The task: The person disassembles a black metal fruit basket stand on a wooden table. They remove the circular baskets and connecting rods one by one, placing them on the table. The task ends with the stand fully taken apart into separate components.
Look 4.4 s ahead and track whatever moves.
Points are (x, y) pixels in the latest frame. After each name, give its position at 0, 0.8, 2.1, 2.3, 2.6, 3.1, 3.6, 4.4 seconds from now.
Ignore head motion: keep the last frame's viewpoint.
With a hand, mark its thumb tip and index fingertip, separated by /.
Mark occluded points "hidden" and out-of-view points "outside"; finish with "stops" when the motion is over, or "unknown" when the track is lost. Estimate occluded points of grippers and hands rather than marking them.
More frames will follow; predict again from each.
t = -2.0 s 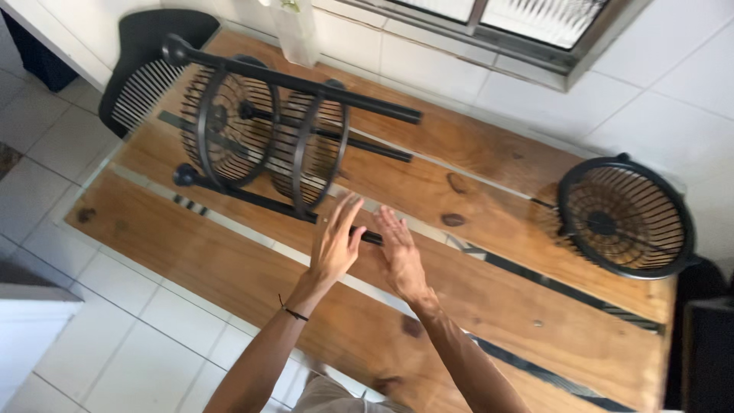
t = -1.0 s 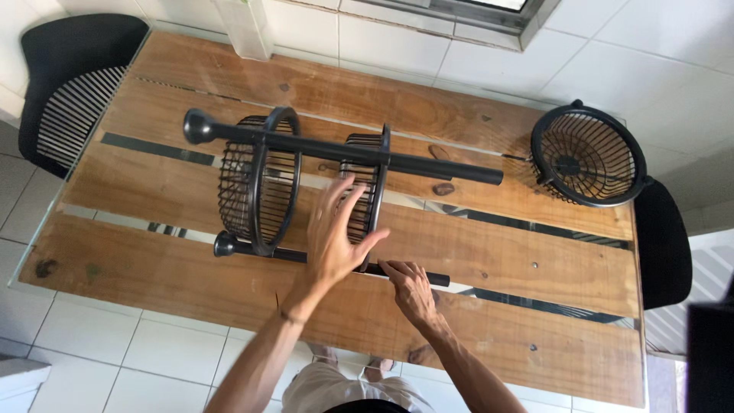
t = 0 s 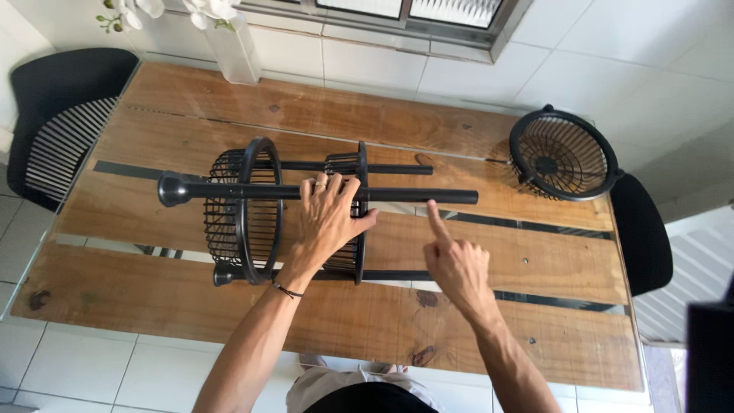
black tiered basket stand: (287, 210) (285, 209) (281, 216) (283, 215) (283, 214) (282, 209) (280, 206) (271, 206)
black connecting rod: (422, 196) (422, 194) (418, 203) (418, 205) (418, 208) (417, 204) (415, 212) (402, 232)
black connecting rod: (400, 275) (402, 272) (398, 269) (396, 274) (396, 273) (395, 265) (393, 265) (380, 268)
left hand: (376, 211)/(355, 185) (376, 220)/(356, 186) (372, 214)/(348, 210) (371, 217)/(348, 213) (372, 220)/(347, 213) (370, 219)/(342, 217) (365, 224)/(341, 217) (355, 221)/(337, 187)
right hand: (433, 243)/(432, 200) (433, 221)/(424, 187) (386, 205)/(404, 205) (390, 214)/(407, 215) (404, 226)/(416, 221) (388, 210)/(405, 213) (399, 227)/(409, 226) (380, 237)/(396, 230)

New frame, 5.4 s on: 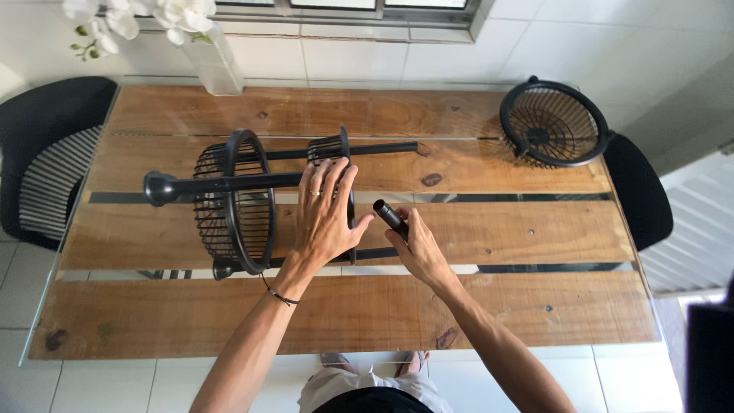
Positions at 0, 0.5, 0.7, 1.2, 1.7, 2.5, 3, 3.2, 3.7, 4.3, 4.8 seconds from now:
black tiered basket stand: (276, 201) (269, 197) (269, 197) (269, 197) (269, 197) (269, 197) (269, 197) (269, 197) (269, 197) (281, 166) (288, 159)
black connecting rod: (404, 229) (441, 230) (477, 234) (567, 207) (581, 148) (533, 154) (535, 138) (539, 128) stops
black connecting rod: (384, 252) (396, 240) (396, 240) (396, 240) (396, 240) (396, 240) (396, 240) (396, 240) (396, 240) (391, 229) (420, 194)
black connecting rod: (382, 148) (385, 154) (385, 154) (385, 154) (385, 154) (385, 154) (385, 154) (385, 154) (385, 154) (382, 164) (390, 205)
left hand: (367, 216)/(352, 166) (399, 226)/(407, 187) (421, 239)/(422, 201) (504, 217)/(506, 184) (541, 152)/(546, 141) (499, 166)/(498, 148) (508, 167)/(512, 140) (494, 187)/(495, 153) (386, 239)/(379, 217) (340, 239)/(328, 223) (361, 209)/(347, 192)
right hand: (390, 231)/(399, 214) (425, 236)/(431, 218) (459, 239)/(465, 219) (546, 218)/(546, 193) (599, 167)/(598, 149) (548, 174)/(547, 158) (542, 171)/(537, 148) (511, 186)/(498, 168) (394, 238)/(380, 215) (367, 239)/(356, 224) (392, 206)/(383, 189)

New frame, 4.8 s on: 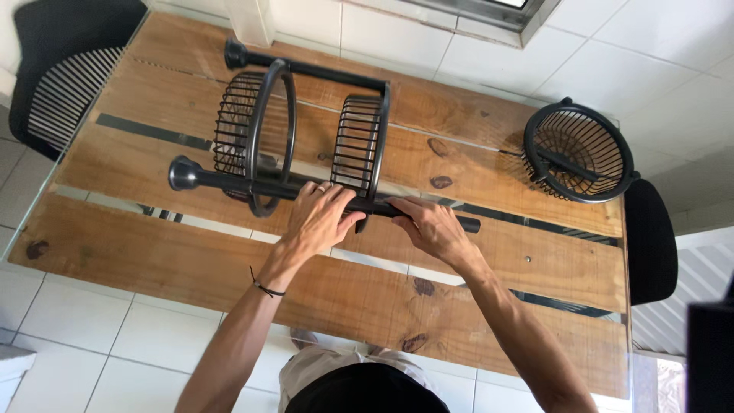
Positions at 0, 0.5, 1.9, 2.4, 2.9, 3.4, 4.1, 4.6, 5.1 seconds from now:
black tiered basket stand: (300, 143) (299, 170) (303, 165) (298, 164) (299, 162) (298, 161) (299, 163) (302, 184) (302, 184)
black connecting rod: (428, 216) (441, 189) (443, 195) (437, 183) (437, 190) (441, 186) (436, 198) (444, 210) (558, 219)
black connecting rod: (396, 213) hidden (407, 237) (406, 235) (405, 238) (405, 238) (403, 240) (406, 246) (406, 246)
left hand: (363, 216)/(352, 195) (379, 202)/(361, 175) (402, 198)/(360, 188) (400, 191)/(358, 182) (400, 194)/(354, 185) (401, 198)/(352, 185) (398, 200)/(373, 148) (432, 214)/(439, 171) (507, 207)/(534, 198)
right hand: (395, 220)/(390, 200) (391, 225)/(400, 185) (428, 215)/(449, 216) (430, 185)/(439, 182) (422, 201)/(443, 206) (442, 187)/(450, 187) (433, 201)/(441, 196) (436, 217)/(456, 214) (572, 238)/(577, 219)

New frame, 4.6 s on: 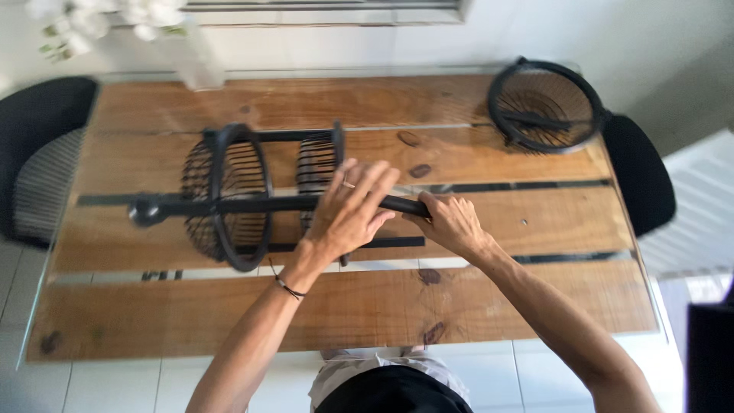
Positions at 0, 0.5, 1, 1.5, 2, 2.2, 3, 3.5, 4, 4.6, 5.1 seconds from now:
black tiered basket stand: (264, 197) (264, 197) (264, 197) (264, 197) (264, 197) (264, 197) (264, 197) (276, 176) (271, 176) (264, 182) (263, 187)
black connecting rod: (411, 206) (526, 185) (551, 136) (524, 148) (534, 134) stops
black connecting rod: (388, 242) (388, 242) (388, 242) (388, 242) (388, 242) (388, 242) (388, 242) (396, 248) (404, 228) (397, 197) (400, 186)
left hand: (396, 215)/(389, 173) (474, 187)/(497, 172) (507, 141)/(518, 132) (491, 151)/(492, 150) (498, 161)/(504, 150) (469, 197)/(468, 177) (347, 293)/(344, 274) (341, 264)/(333, 244) (341, 233)/(326, 206) (352, 211)/(320, 195) (353, 200)/(321, 191)
right hand: (406, 216)/(425, 207) (545, 201)/(545, 181) (569, 149)/(573, 134) (546, 157)/(540, 150) (523, 155)/(524, 150) (470, 186)/(470, 181) (378, 263)/(364, 249) (375, 255)/(359, 240) (373, 229)/(360, 226) (381, 209)/(376, 183) (375, 237)/(357, 189)

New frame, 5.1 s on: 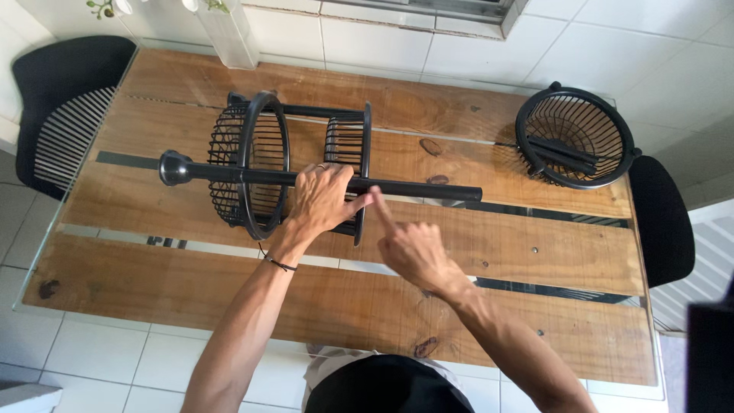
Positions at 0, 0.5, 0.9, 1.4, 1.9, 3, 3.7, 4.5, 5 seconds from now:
black tiered basket stand: (289, 170) (290, 171) (296, 174) (297, 176) (293, 175) (289, 175) (286, 169) (290, 195) (290, 195)
black connecting rod: (425, 190) (427, 190) (429, 197) (429, 198) (430, 197) (446, 218) (423, 225) (575, 196) (559, 161)
left hand: (378, 196)/(347, 183) (380, 198)/(349, 180) (380, 204)/(349, 186) (379, 207)/(346, 194) (374, 206)/(343, 196) (375, 203)/(348, 185) (388, 214)/(377, 166) (545, 192)/(552, 180) (533, 155)/(541, 148)
right hand: (393, 237)/(383, 186) (420, 216)/(414, 187) (400, 193)/(419, 216) (384, 199)/(399, 213) (384, 204)/(403, 199) (403, 213)/(423, 214) (414, 231)/(407, 206) (602, 213)/(604, 189) (587, 174)/(584, 160)

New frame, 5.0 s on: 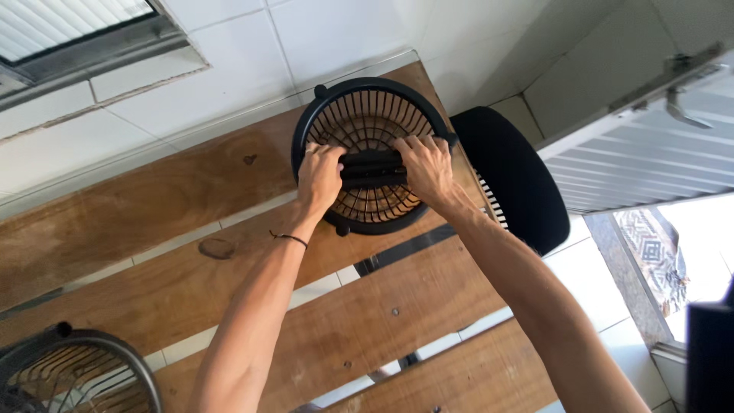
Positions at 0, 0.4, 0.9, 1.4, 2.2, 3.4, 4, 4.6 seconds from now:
black tiered basket stand: (75, 379) (75, 379) (75, 379) (75, 379) (78, 364) (86, 372) (97, 365) (101, 362)
black connecting rod: (372, 158) (366, 154) (356, 150) stops
left hand: (338, 165)/(343, 151) (335, 164)/(338, 147) (274, 256)/(275, 241) outside outside outside outside outside
right hand: (411, 159)/(399, 144) (393, 153)/(386, 138) (327, 241)/(320, 222) outside outside outside outside outside

